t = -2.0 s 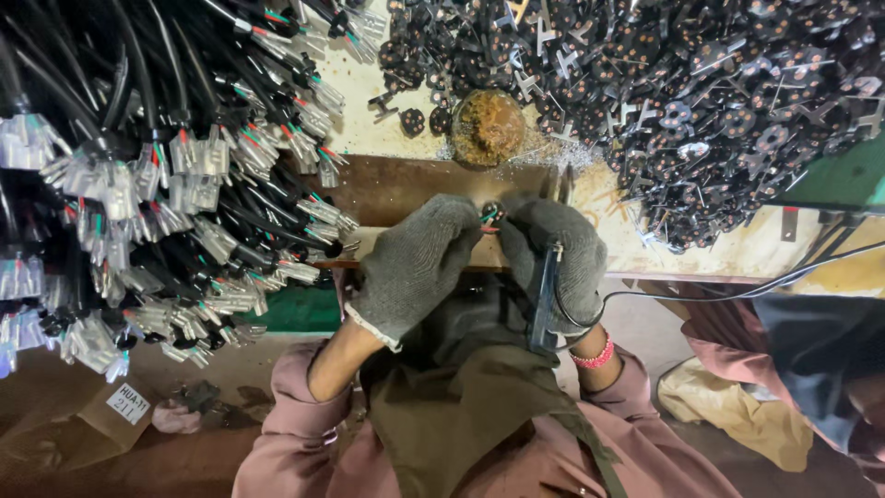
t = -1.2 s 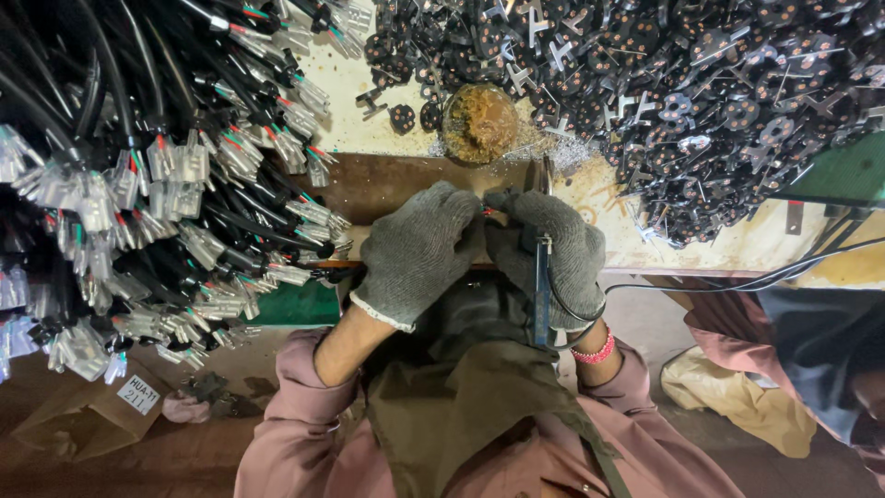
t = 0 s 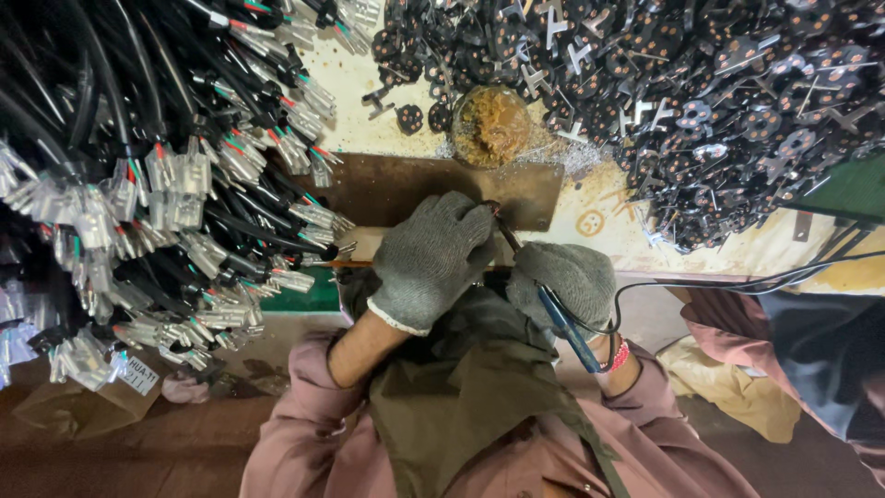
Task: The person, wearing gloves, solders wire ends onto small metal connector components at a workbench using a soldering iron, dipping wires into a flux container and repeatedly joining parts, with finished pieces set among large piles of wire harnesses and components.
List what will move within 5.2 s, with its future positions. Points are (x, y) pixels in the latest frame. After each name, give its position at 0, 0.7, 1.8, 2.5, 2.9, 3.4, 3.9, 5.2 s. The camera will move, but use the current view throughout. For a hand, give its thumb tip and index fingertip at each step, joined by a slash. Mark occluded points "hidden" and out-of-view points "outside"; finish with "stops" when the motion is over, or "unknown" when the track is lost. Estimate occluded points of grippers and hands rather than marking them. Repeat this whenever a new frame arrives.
blue-handled soldering iron: (549, 302) (555, 291) (565, 279) (553, 296) (602, 270) (603, 208) (552, 235) (606, 243)
small round black connector: (492, 209) (496, 207) (495, 205) (490, 211) (494, 202) (470, 199) (471, 194) hidden
left hand: (488, 246)/(489, 218) (487, 234)/(490, 208) (489, 235)/(486, 218) (486, 245)/(480, 226) (484, 233)/(488, 202) (463, 219)/(466, 204) (461, 215)/(461, 205) (441, 270)/(439, 238)
right hand: (514, 296)/(525, 261) (518, 274)/(533, 247) (524, 260)/(543, 238) (522, 276)/(532, 254) (567, 252)/(581, 232) (582, 150)/(592, 138) (517, 194)/(564, 171) (554, 214)/(577, 204)

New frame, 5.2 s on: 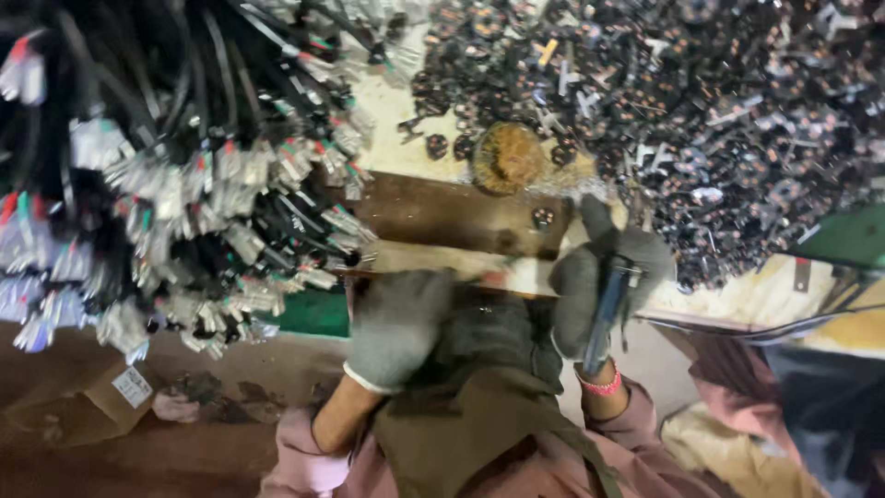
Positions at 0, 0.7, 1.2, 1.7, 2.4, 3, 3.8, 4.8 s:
blue-handled soldering iron: (615, 288) (613, 275) (650, 289) (604, 323) (588, 309) (592, 322) (596, 316) (551, 300)
small round black connector: (542, 217) (542, 217) (542, 217) (542, 217) (542, 217) (542, 217) (542, 217) (506, 236)
black cable with colored wire ends: hidden hidden (534, 281) (493, 262) (506, 272) (500, 282) (507, 300) (499, 247)
left hand: (456, 300)/(457, 270) (280, 167)/(252, 115) (453, 327)/(468, 292) (469, 278)/(474, 268) (486, 287)/(488, 273) (486, 290)/(491, 285) (503, 309)/(500, 300) (493, 252)/(484, 245)
right hand: (566, 257)/(589, 249) (581, 241)/(606, 234) (595, 262)/(616, 250) (565, 272)/(573, 268) (518, 288)/(525, 272) (506, 288)/(517, 282) (521, 300)/(571, 273) (509, 265)/(538, 237)

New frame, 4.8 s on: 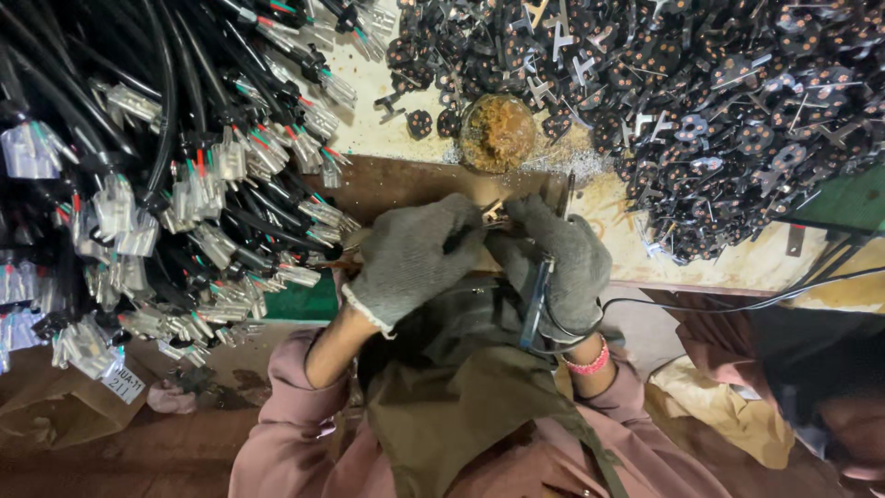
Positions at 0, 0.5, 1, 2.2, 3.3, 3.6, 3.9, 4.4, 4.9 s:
blue-handled soldering iron: (543, 277) (568, 306) (552, 307) (566, 309) (560, 301) (559, 303) (622, 290) (616, 357) (545, 266)
left hand: (481, 231)/(471, 223) (485, 234)/(483, 226) (495, 245)/(483, 233) (493, 246)/(493, 229) (496, 247)/(493, 232) (495, 244)/(493, 231) (495, 237)/(492, 224) (495, 228)/(487, 228) (502, 239)/(493, 222)
right hand: (499, 242)/(527, 212) (539, 279)/(548, 263) (518, 279)/(531, 261) (527, 286)/(537, 262) (526, 283)/(541, 265) (525, 285)/(539, 266) (585, 265)/(582, 252) (564, 259)/(580, 241) (517, 216)/(551, 193)

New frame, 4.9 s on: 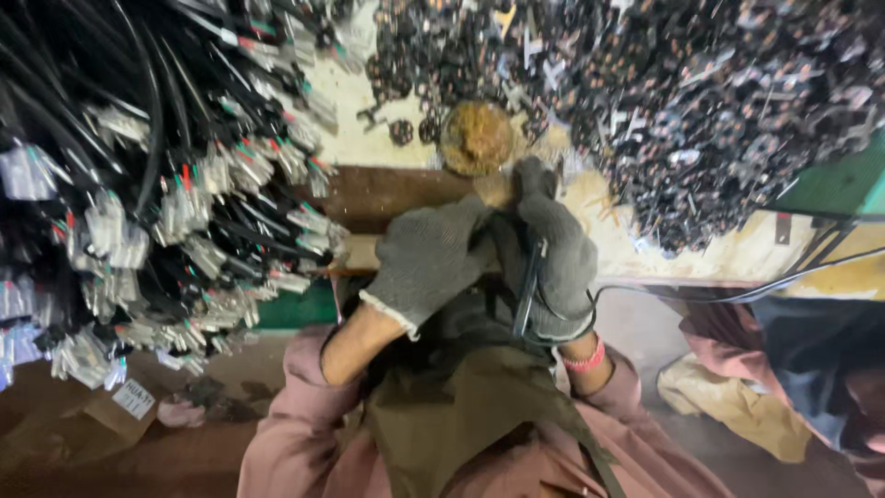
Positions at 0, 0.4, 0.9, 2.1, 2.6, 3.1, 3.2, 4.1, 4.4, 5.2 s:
blue-handled soldering iron: (534, 266) (540, 288) (574, 289) (585, 283) (578, 267) (573, 278) (581, 281) (535, 284) (541, 280) (541, 278)
small round black connector: (489, 221) (485, 221) (475, 214) (475, 214) (475, 214) (475, 214) (461, 194) (464, 221) (484, 223) (490, 222)
black cable with colored wire ends: hidden (479, 229) (488, 238) (492, 257) (496, 252) (500, 244) (479, 228) (481, 264) (482, 245) (486, 227)
left hand: (490, 241)/(481, 224) (467, 235)/(467, 229) (481, 266)/(481, 247) (478, 270)/(476, 258) (485, 262)/(488, 255) (486, 248)/(485, 245) (462, 227)/(455, 222) (464, 267)/(464, 257) (461, 255)/(458, 241) (479, 238)/(475, 221)
right hand: (504, 218)/(535, 194) (489, 265)/(495, 247) (540, 269)/(560, 230) (514, 258)/(555, 229) (515, 255)/(541, 233) (515, 256)/(571, 231) (529, 242)/(569, 227) (501, 253)/(513, 220) (500, 239)/(508, 219) (490, 242)/(498, 212)

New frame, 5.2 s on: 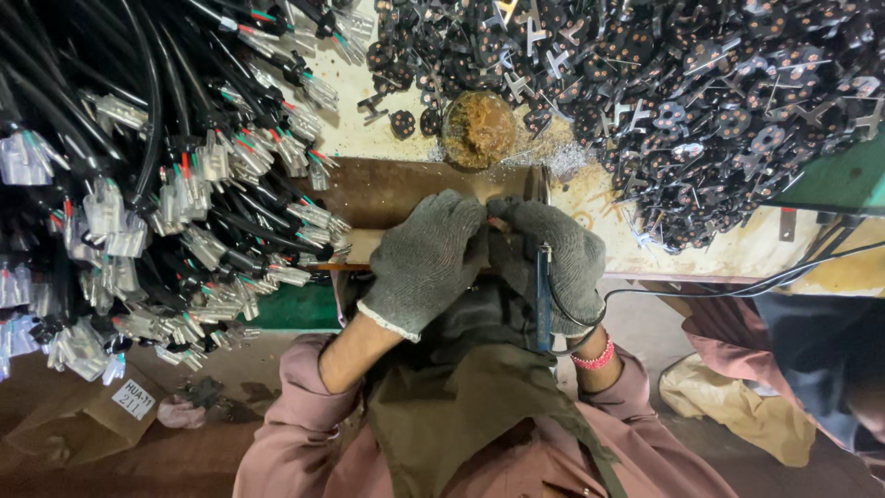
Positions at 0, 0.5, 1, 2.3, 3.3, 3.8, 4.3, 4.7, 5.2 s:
blue-handled soldering iron: (543, 274) (569, 299) (546, 305) (554, 301) (551, 297) (560, 296) (648, 302) (565, 212) (571, 252)
small round black connector: (492, 219) (491, 215) (487, 216) (491, 213) hidden hidden hidden (464, 207) (469, 200)
left hand: (481, 235)/(477, 217) (482, 225)/(472, 218) (483, 245)/(482, 222) (484, 234)/(483, 222) (485, 238)/(482, 222) (485, 240)/(484, 222) (471, 224)/(471, 216) (455, 223)/(454, 217) (454, 208)/(452, 212)
right hand: (492, 239)/(500, 207) (523, 275)/(531, 249) (506, 289)/(518, 261) (520, 287)/(530, 257) (513, 285)/(523, 253) (520, 284)/(527, 254) (592, 261)/(613, 242) (547, 172)/(549, 142) (519, 201)/(565, 175)

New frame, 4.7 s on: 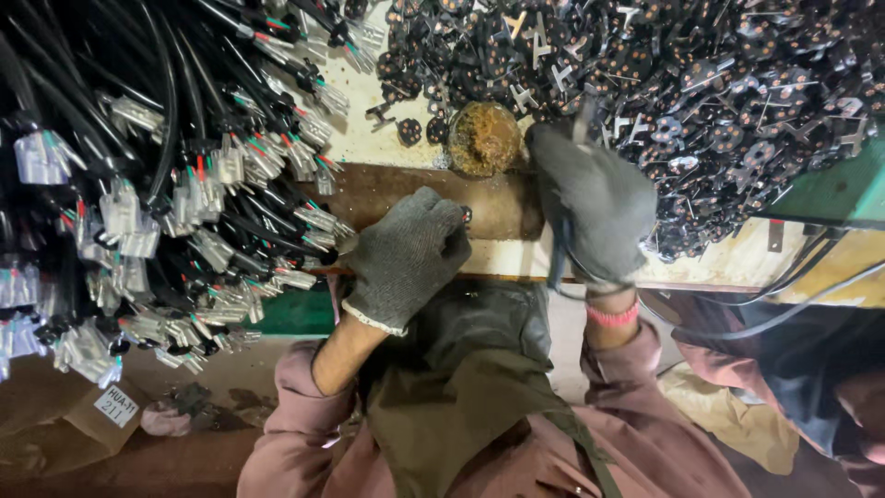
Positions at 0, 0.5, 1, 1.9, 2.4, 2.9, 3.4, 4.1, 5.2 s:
blue-handled soldering iron: (564, 221) (570, 260) (560, 265) (582, 278) (593, 273) (596, 254) (590, 253) (621, 339) (581, 295)
small round black connector: (465, 214) (469, 209) (468, 213) (496, 223) hidden hidden hidden hidden hidden
small round black connector: hidden (545, 196) (527, 205) (516, 201) stops
left hand: (456, 230)/(455, 224) (455, 215)/(454, 220) (455, 226)/(458, 221) (485, 243)/(482, 234) (434, 284)/(442, 247) (423, 218)/(417, 163) (167, 62)/outside (472, 259)/(471, 250) (482, 278)/(492, 246)
right hand: (547, 182)/(549, 153) (519, 210)/(565, 185) (519, 220)/(536, 198) (555, 266)/(578, 245) (545, 233)/(568, 225) (546, 216)/(574, 205) (554, 214)/(583, 205) (555, 245)/(567, 230) (505, 269)/(539, 241)

